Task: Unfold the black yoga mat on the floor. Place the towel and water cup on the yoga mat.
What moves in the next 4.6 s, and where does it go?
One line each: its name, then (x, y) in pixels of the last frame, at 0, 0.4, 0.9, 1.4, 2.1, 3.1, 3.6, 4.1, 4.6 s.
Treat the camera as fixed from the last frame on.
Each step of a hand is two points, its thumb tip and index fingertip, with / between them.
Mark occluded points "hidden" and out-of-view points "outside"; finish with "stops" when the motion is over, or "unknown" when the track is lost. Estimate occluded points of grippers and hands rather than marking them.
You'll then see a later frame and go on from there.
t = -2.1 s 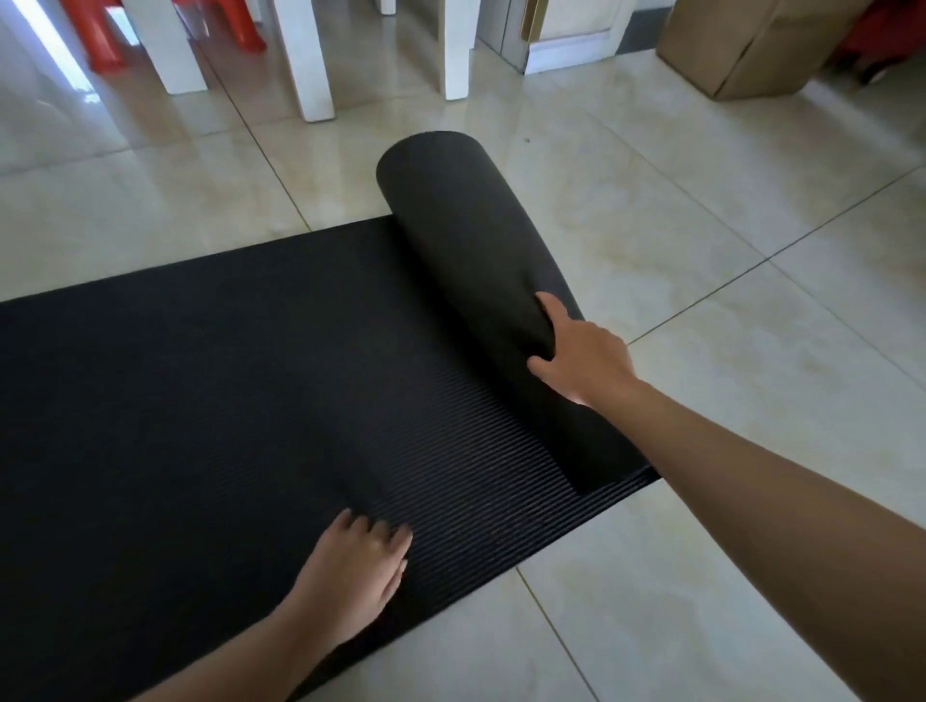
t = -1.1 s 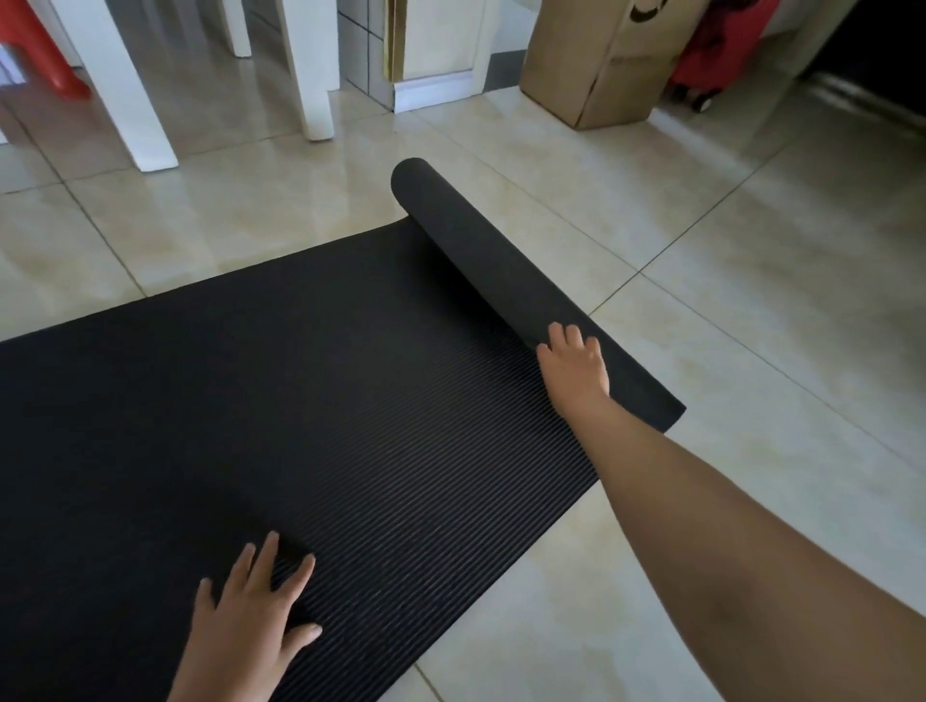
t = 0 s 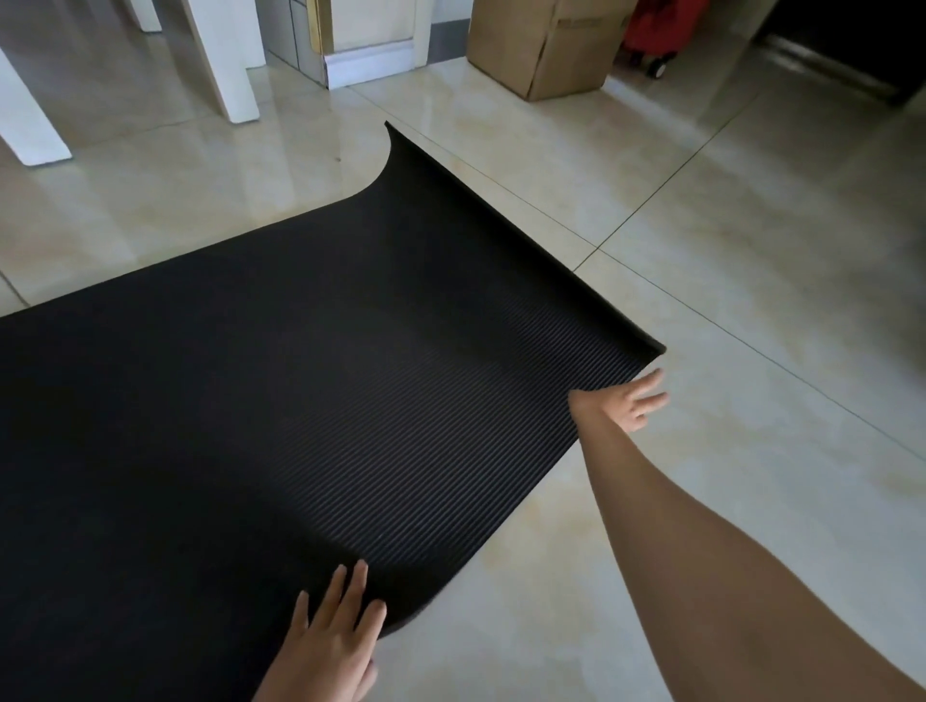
black yoga mat: (231, 427) (179, 456) (115, 495) (69, 545) (326, 410) stops
left hand: outside/(366, 635) (355, 657)/(364, 605) (328, 639)/(330, 561) (275, 701)/(281, 610) outside unknown
right hand: (577, 404)/(653, 379) (501, 444)/(555, 428) (462, 447)/(520, 407) (458, 462)/(508, 432) (71, 521)/(83, 483) unknown

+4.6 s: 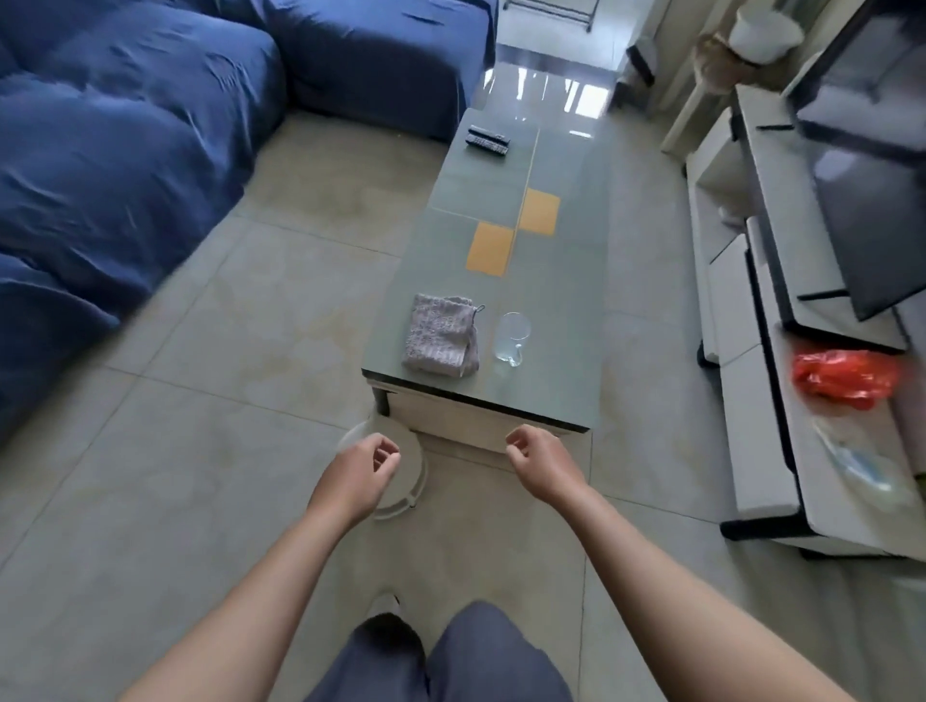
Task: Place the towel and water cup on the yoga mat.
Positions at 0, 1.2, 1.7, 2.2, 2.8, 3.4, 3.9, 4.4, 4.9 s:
folded gray towel: (443, 334) (443, 336) (419, 343) (299, 403) outside outside outside hidden outside
clear glass cup with handle: (511, 339) (515, 336) (484, 333) (359, 371) (77, 648) outside outside hidden outside
left hand: (395, 457)/(396, 459) (435, 343)/(404, 344) (417, 346)/(392, 358) (294, 403)/(276, 426) outside outside outside unknown
right hand: (510, 446)/(505, 444) (511, 355)/(508, 357) (486, 352)/(484, 357) (375, 394)/(381, 394) (107, 659)/(123, 663) outside outside unknown

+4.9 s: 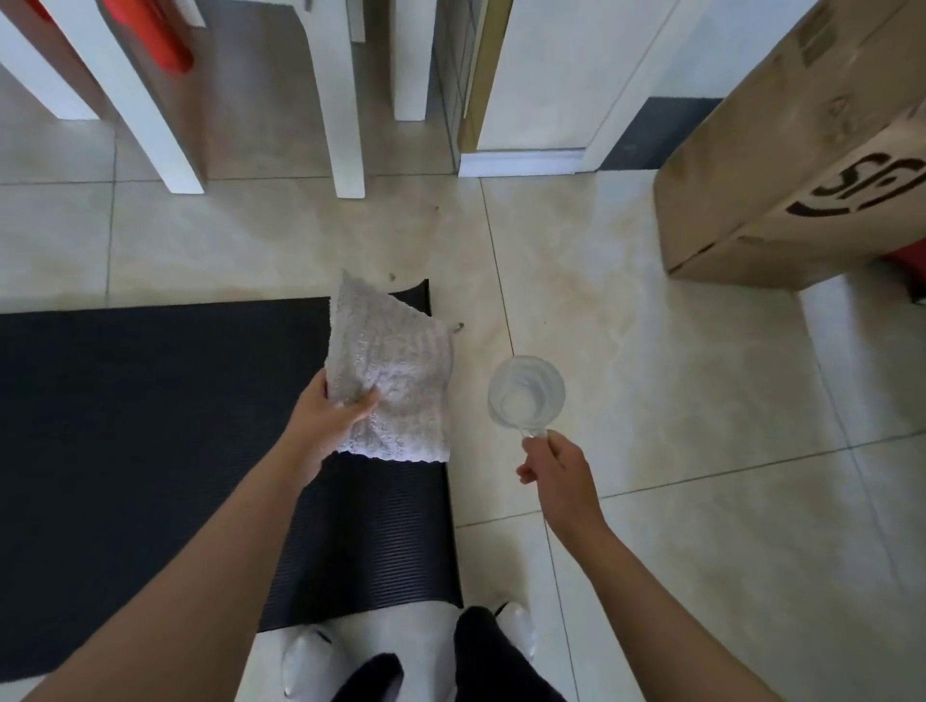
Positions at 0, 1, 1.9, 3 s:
folded gray towel: (391, 373) (399, 357) stops
clear glass cup with handle: (525, 395) (476, 327) (481, 308) (481, 308)
left hand: (385, 391)/(362, 368) (384, 362)/(374, 333) (433, 385)/(424, 352) (431, 471)/(434, 435)
right hand: (527, 442)/(527, 462) (477, 349)/(476, 361) (441, 437)/(448, 409) (463, 450)/(475, 414)

